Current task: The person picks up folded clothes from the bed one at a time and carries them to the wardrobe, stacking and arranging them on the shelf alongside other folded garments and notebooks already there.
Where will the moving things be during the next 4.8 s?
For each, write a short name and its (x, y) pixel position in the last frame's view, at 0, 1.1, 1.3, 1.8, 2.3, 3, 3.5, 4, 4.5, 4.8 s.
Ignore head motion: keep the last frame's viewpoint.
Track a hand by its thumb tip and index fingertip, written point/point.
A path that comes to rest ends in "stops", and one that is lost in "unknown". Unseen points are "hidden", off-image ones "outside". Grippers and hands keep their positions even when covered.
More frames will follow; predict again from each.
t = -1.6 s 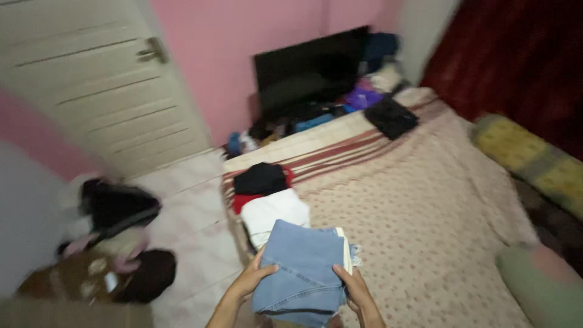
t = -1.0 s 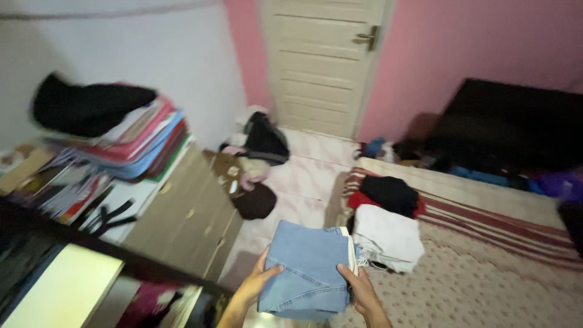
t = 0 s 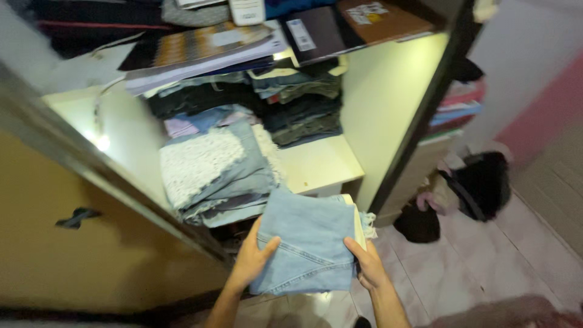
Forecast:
folded light blue jeans: (307, 243) (207, 159) (209, 155) (210, 155) (215, 162) (243, 157) stops
left hand: (278, 240)/(266, 215) (215, 167)/(184, 147) (209, 157)/(180, 139) (199, 147)/(185, 132) (219, 160)/(206, 142) (370, 272)/(381, 275) (456, 319)/(460, 323) outside outside outside
right hand: (347, 239)/(341, 226) (224, 131)/(233, 118) (223, 128)/(225, 99) (222, 138)/(215, 117) (252, 173)/(246, 151) (434, 312)/(433, 298) outside outside outside outside

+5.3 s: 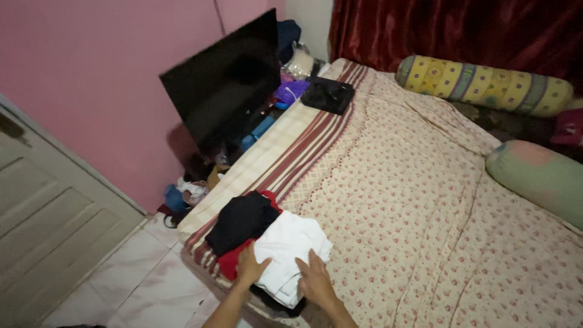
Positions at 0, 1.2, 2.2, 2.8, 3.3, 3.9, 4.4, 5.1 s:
folded white shorts: (290, 253) (312, 293) outside outside outside hidden hidden hidden
left hand: (281, 250)/(254, 224) (296, 300)/(298, 277) outside outside unknown
right hand: (296, 277)/(293, 250) (372, 277)/(375, 231) (352, 318)/(330, 305) outside outside unknown

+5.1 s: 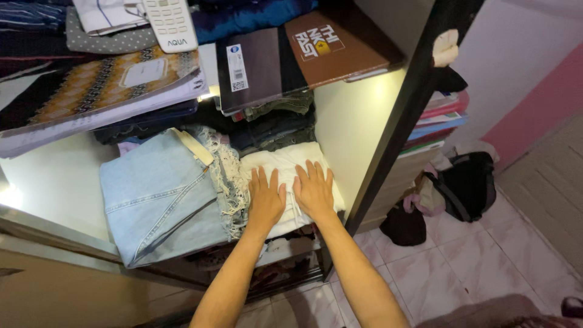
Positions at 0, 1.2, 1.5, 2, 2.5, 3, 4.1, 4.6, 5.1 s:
folded white shorts: (290, 185) (294, 217) stops
left hand: (285, 184)/(276, 166) outside outside outside outside outside outside outside (390, 298)/(400, 291)
right hand: (295, 177)/(297, 163) outside outside outside outside outside outside outside outside

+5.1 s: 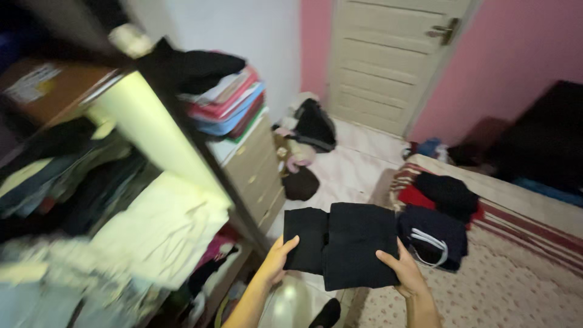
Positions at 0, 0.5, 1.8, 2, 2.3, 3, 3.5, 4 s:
flat folded black garment: (344, 244) (255, 270) (142, 221) (146, 219) (149, 217) stops
left hand: (296, 237)/(301, 228) (202, 294)/(205, 277) (147, 239)/(115, 223) (169, 227)/(137, 211) (173, 225)/(142, 209) (221, 271)/(206, 249) (308, 267)/(312, 252) (360, 257)/(367, 250)
right hand: (378, 253)/(381, 231) (283, 263)/(281, 235) (144, 200)/(125, 177) (135, 205)/(128, 180) (137, 199)/(134, 178) (209, 239)/(204, 216) (320, 247)/(321, 225) (405, 252)/(417, 235)

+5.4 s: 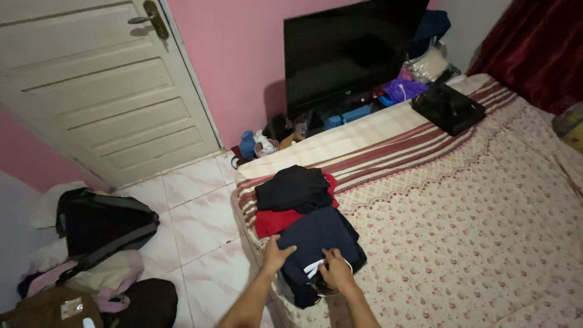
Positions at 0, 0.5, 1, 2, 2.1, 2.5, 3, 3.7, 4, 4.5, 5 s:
navy shorts with white drawstring: (319, 246) (334, 244) (350, 287) outside outside outside hidden hidden hidden hidden hidden
left hand: (302, 240)/(283, 226) (325, 249)/(317, 239) (322, 277)/(326, 251) outside outside unknown
right hand: (316, 261)/(320, 243) (352, 255)/(353, 242) (429, 261)/(387, 252) outside outside outside unknown

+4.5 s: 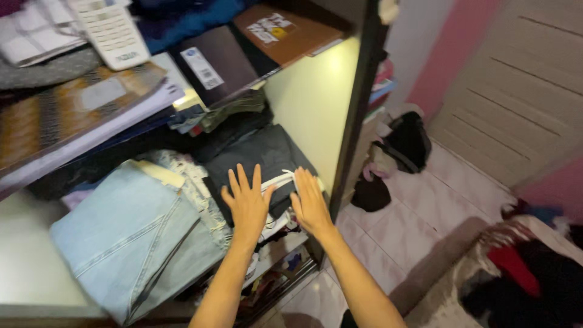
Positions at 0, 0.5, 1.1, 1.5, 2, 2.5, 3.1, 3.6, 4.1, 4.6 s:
loosely folded black garment: (501, 305) (501, 305) (501, 305) (501, 305) (501, 305) outside (507, 327) (501, 322) (495, 283) (508, 294)
left hand: (273, 186)/(256, 165) (353, 274)/(359, 268) (432, 284)/(435, 282) (472, 295)/(477, 294) (506, 288)/(513, 290) (526, 308)/(535, 307) (511, 316)/(542, 322) (534, 293)/(532, 287) (525, 229)/(526, 254) (532, 239)/(528, 254)
right hand: (290, 193)/(295, 169) (398, 283)/(411, 262) outside/(509, 319) outside outside outside outside (568, 321)/outside outside outside

